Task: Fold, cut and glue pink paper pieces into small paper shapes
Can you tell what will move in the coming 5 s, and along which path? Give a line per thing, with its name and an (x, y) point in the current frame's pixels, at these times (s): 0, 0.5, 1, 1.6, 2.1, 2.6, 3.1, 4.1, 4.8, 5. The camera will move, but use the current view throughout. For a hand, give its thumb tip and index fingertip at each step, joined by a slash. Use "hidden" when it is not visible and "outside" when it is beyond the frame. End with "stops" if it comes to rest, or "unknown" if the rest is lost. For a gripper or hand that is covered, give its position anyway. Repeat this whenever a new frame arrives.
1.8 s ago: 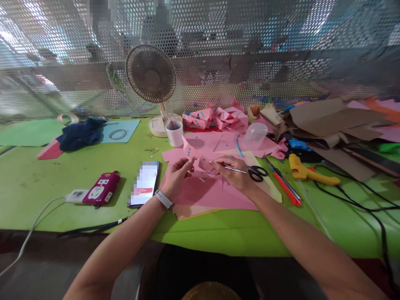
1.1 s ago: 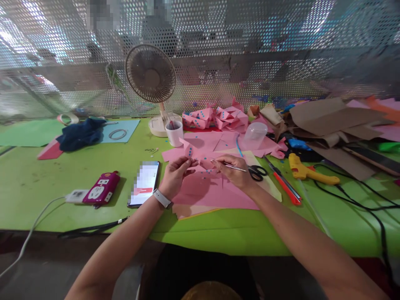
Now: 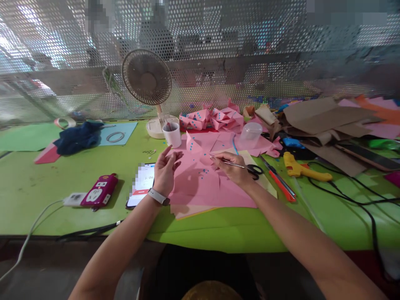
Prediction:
folded pink paper shape with blue dots: (199, 150) (198, 152) (197, 155) (190, 164) (195, 160) (193, 163) (194, 161) (207, 150) (204, 168) (203, 169)
metal tweezers: (233, 163) (231, 164) (233, 162) (223, 171) (230, 165) (228, 167) (229, 165) (238, 155) hidden hidden
left hand: (177, 153)/(173, 147) (178, 154)/(179, 151) (165, 148)/(178, 158) (189, 158)/(185, 152) (186, 167)/(186, 152) (192, 159)/(188, 167) (190, 163)/(188, 163) (181, 155)/(182, 158) (189, 162)/(189, 161) (191, 164)/(190, 161)
right hand: (213, 160)/(211, 160) (212, 161)/(211, 163) (213, 161)/(212, 164) (205, 171)/(204, 175) (210, 163)/(210, 167) (208, 165)/(209, 169) (210, 162)/(211, 167) (218, 156)/(218, 158) (214, 163)/(212, 163) (219, 162)/(214, 161)

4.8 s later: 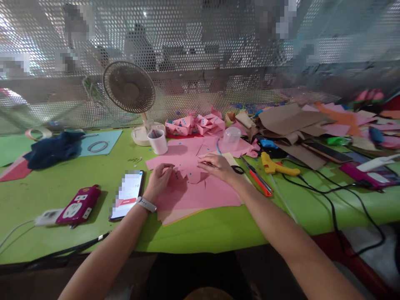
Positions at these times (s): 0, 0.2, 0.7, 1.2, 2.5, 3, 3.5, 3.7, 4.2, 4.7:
folded pink paper shape with blue dots: (190, 172) (189, 174) (189, 173) (188, 174) (169, 158) (170, 159) (172, 158) (174, 157) (180, 164) (178, 164)
yellow hot glue gun: (275, 167) (275, 167) (275, 167) (275, 167) hidden (271, 164) (250, 153) (237, 147) (207, 157) (208, 161)
left hand: (174, 167)/(175, 166) (177, 169)/(177, 167) (175, 169)/(176, 166) (170, 165)/(173, 162) (181, 169)/(177, 170) (180, 168)/(179, 170) (181, 169)/(179, 171) (183, 171)/(182, 173) (188, 175)/(188, 174) (184, 171)/(185, 174)
right hand: (199, 166)/(197, 167) (204, 165)/(200, 165) (200, 167)/(195, 160) (196, 165)/(197, 164) (260, 158)/(256, 154) (279, 173)/(275, 167) unknown

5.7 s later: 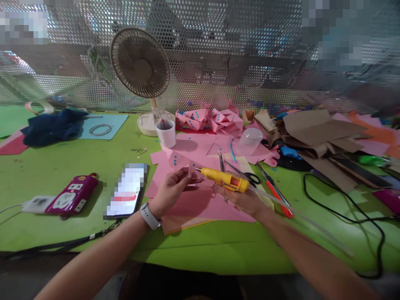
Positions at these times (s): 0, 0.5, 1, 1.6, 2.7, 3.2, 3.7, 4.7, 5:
folded pink paper shape with blue dots: (184, 164) (184, 164) (184, 164) (185, 163) (184, 161) (183, 159) (176, 156) (170, 158) (170, 158)
yellow hot glue gun: (225, 179) hidden hidden (222, 183) (332, 151) (307, 170) (297, 178) stops
left hand: (196, 174)/(197, 175) (196, 174)/(199, 174) (196, 174)/(199, 174) (196, 175)/(200, 174) (193, 172)/(193, 175) (191, 169)/(192, 170) (186, 165)/(184, 167) (181, 165)/(179, 166) (182, 164)/(179, 166)

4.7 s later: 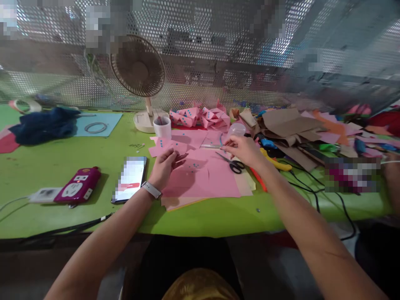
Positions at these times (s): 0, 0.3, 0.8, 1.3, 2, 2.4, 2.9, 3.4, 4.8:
metal tweezers: (214, 147) (217, 156) (213, 153) (216, 147) (223, 153) (220, 157) (219, 161) (219, 163) (218, 166)
right hand: (223, 147)/(225, 148) (223, 146)/(225, 144) (212, 140)/(213, 138) (209, 147)/(211, 154) (209, 153)/(208, 152) (205, 155)/(205, 159) (207, 160)/(207, 163) (206, 163)/(204, 165) (205, 165)/(203, 166)

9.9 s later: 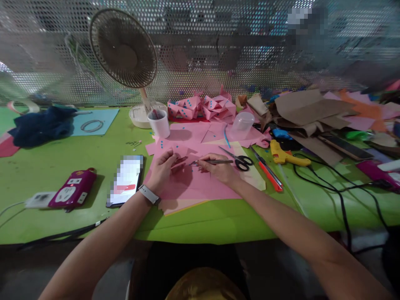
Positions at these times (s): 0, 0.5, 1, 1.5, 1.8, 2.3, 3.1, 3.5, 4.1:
folded pink paper shape with blue dots: (171, 148) (171, 148) (171, 148) (171, 148) (171, 149) (172, 149) (174, 149) (182, 151) (184, 152)
left hand: (179, 154)/(177, 156) (180, 155)/(178, 157) (181, 155)/(178, 156) (179, 154)/(178, 155) (180, 155)/(179, 155) (179, 155)/(179, 155) (183, 155)/(181, 155) (191, 158)/(192, 158) (192, 160)/(194, 159)
right hand: (199, 163)/(199, 163) (204, 158)/(205, 159) (204, 170)/(202, 165) (206, 171)/(202, 165) (205, 171)/(201, 165) (204, 166)/(200, 164) (207, 157)/(203, 157) (208, 153)/(205, 154) (206, 156)/(202, 156)

